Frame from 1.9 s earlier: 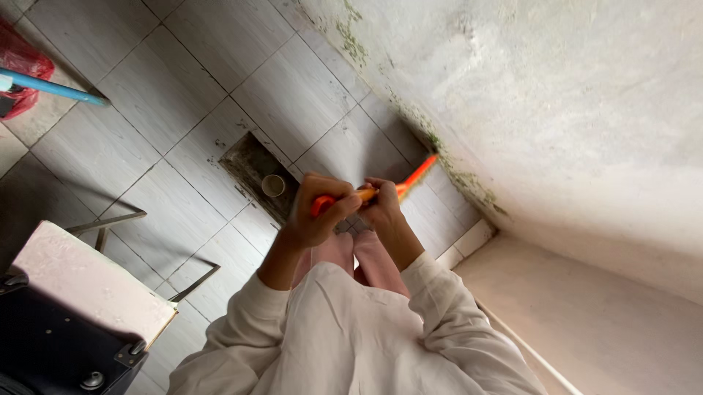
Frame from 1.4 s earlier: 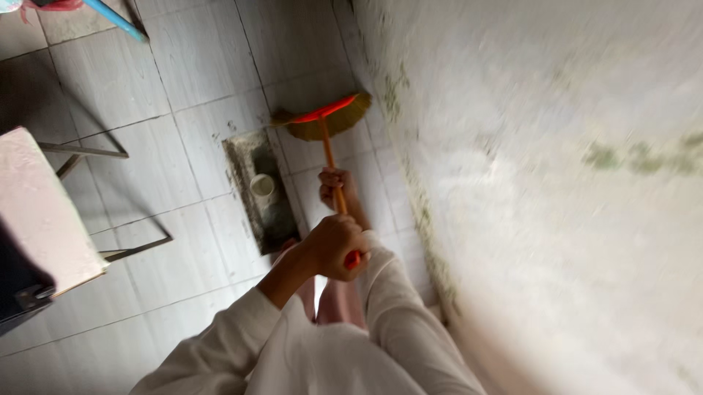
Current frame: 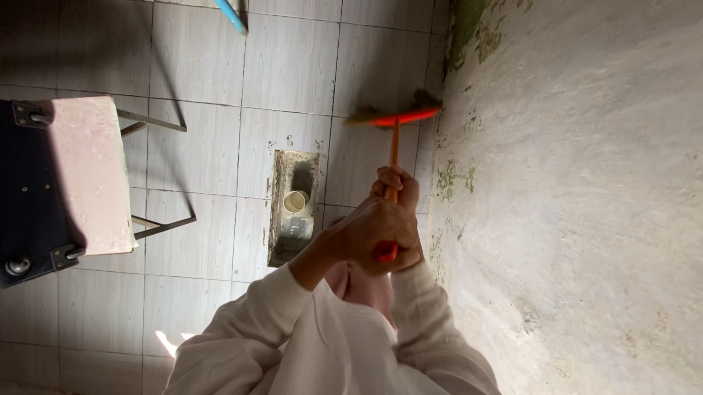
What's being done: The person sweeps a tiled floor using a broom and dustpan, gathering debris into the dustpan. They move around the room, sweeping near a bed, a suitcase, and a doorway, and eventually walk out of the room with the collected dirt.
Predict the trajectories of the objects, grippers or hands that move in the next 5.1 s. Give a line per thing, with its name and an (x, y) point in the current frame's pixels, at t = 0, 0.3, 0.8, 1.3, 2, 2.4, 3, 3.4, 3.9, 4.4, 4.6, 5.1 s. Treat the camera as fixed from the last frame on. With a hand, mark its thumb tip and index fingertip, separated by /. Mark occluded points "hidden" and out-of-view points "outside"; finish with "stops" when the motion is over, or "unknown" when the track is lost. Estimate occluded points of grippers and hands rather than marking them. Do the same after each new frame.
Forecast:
straw broom with orange handle: (394, 148) (404, 164) (377, 91) (212, 214) (193, 86) (135, 14) outside outside outside outside outside outside
left hand: (402, 257)/(384, 256) (431, 222)/(411, 222) (433, 176)/(415, 183) (342, 192)/(322, 164) (205, 95)/(204, 110) (85, 3)/(84, 34) outside outside outside outside outside outside
right hand: (394, 165)/(399, 177) (399, 177)/(405, 185) (392, 118)/(397, 124) (256, 197)/(258, 208) (237, 91)/(230, 97) (185, 50)/(191, 56) outside outside outside outside outside outside

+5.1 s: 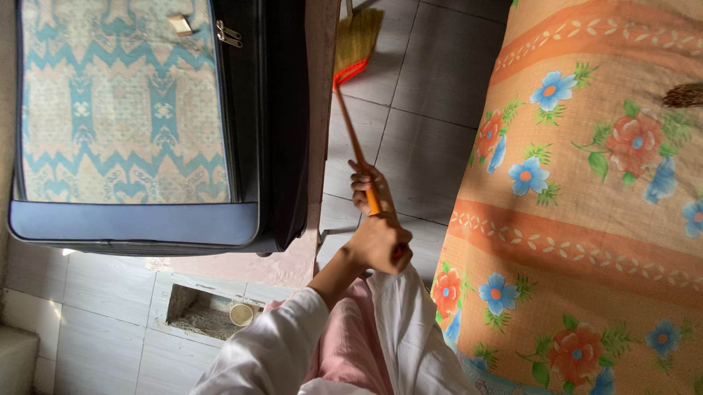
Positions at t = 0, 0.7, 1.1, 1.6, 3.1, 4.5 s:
straw broom with orange handle: (354, 140) (404, 217) (424, 219) (418, 119) outside outside
left hand: (404, 257)/(395, 254) (562, 304)/(539, 301) outside (423, 228)/(416, 224) outside outside
right hand: (363, 160)/(352, 161) (433, 227)/(412, 228) (466, 249)/(434, 240) (421, 143)/(411, 148) outside outside

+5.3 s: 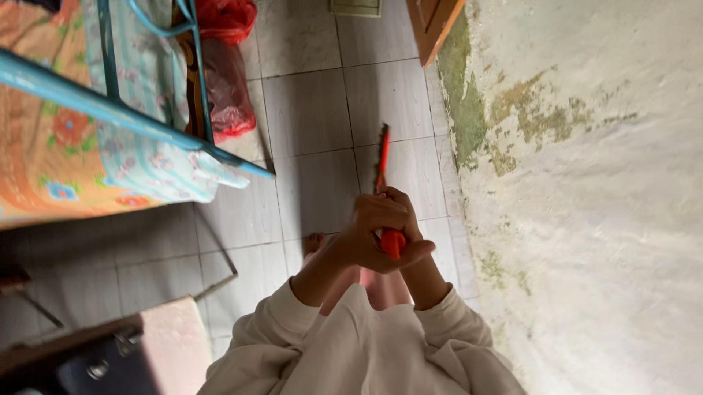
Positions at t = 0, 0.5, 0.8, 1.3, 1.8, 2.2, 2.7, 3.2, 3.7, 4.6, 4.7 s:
straw broom with orange handle: (381, 187) (393, 268) (378, 258) (335, 169) (365, 215) (346, 143) (424, 137) (394, 81) (384, 90) (278, 62) (288, 63)
left hand: (427, 246)/(405, 244) (347, 246)/(334, 236) (349, 286)/(336, 274) (314, 239)/(294, 233) (322, 227)/(303, 224) (346, 193)/(331, 190) (394, 120)/(382, 118) (390, 90)/(368, 95) (377, 109)/(361, 108) (348, 70)/(332, 81) (346, 72)/(326, 83)
right hand: (383, 196)/(385, 205) (389, 249)/(387, 249) (371, 256)/(366, 258) (326, 178)/(330, 187) (357, 213)/(358, 218) (332, 160)/(338, 168) (398, 148)/(398, 153) (374, 112)/(374, 118) (374, 117)/(377, 122) (297, 96)/(307, 100) (304, 93)/(310, 98)

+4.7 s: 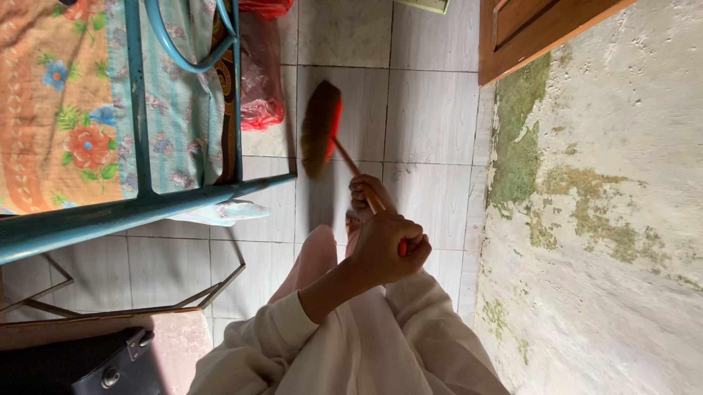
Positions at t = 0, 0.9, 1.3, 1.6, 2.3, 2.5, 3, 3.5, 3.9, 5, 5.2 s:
straw broom with orange handle: (351, 167) (344, 53) outside outside outside outside outside outside outside outside outside
pale green long-handled dustpan: (424, 4) (424, 4) (424, 4) (424, 4) (424, 4) (424, 4) outside outside outside outside outside
left hand: (425, 240)/(400, 254) (403, 117)/(378, 124) outside outside outside outside outside outside outside outside outside
right hand: (357, 174)/(363, 183) (354, 78)/(353, 83) (376, 17)/(379, 24) outside outside outside outside outside outside outside outside

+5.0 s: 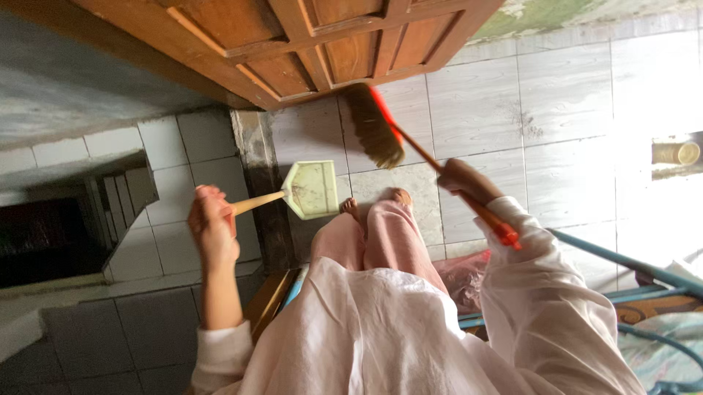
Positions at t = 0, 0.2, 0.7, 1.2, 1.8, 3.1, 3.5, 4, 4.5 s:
straw broom with orange handle: (428, 159) (473, 169) (509, 170) (583, 182) (567, 165) (625, 183) (556, 195) (575, 225) (574, 204)
pale green long-handled dustpan: (309, 190) (334, 186) (408, 164) (446, 151) (497, 136) (526, 141) (525, 143) (507, 145) (470, 142)
left hand: (200, 189)/(218, 194) (245, 164)/(260, 171) (340, 130)/(346, 145) (388, 106)/(393, 120) (433, 94)/(436, 109) (456, 85)/(457, 96) (456, 79)/(456, 90) (454, 105)/(449, 103) (408, 111)/(406, 106)
right hand: (445, 180)/(449, 182) (484, 194)/(492, 200) (512, 188)/(510, 186) (600, 209)/(588, 200) (570, 181)/(563, 186) (631, 209)/(622, 209) (553, 206)/(553, 214) (571, 252)/(566, 257) (559, 217)/(555, 221)

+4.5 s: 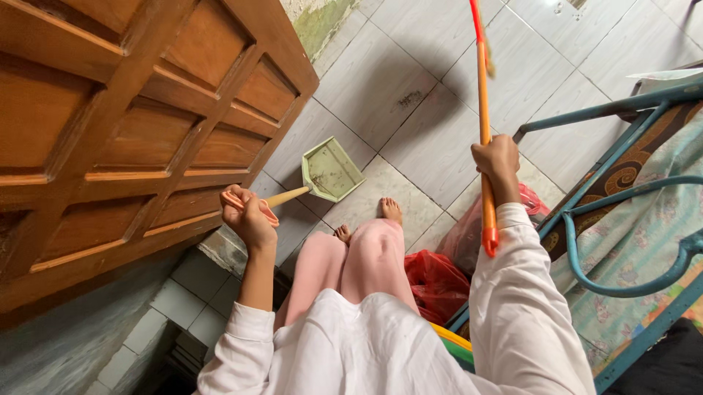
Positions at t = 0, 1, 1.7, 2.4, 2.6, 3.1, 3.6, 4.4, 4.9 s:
straw broom with orange handle: (484, 126) (375, 229) (401, 206) (439, 217) (433, 206) (332, 268) (357, 268) (324, 285) (350, 248)
pale green long-handled dustpan: (328, 171) (307, 195) (274, 245) (254, 266) (255, 275) (239, 298) (210, 333) (204, 338) (209, 345)
left hand: (253, 196)/(245, 196) (259, 187)/(251, 186) (207, 272)/(197, 272) (200, 286)/(186, 286) (198, 308)/(186, 307) (194, 329)/(179, 327) (174, 367)/(163, 365) (164, 365)/(146, 365) (167, 394)/outside
right hand: (482, 148)/(483, 152) (413, 263)/(412, 254) (425, 236)/(428, 233) (455, 253)/(457, 241) (433, 237)/(444, 238) (341, 290)/(343, 292) (371, 289)/(381, 292) (354, 295)/(352, 288) (376, 270)/(374, 257)

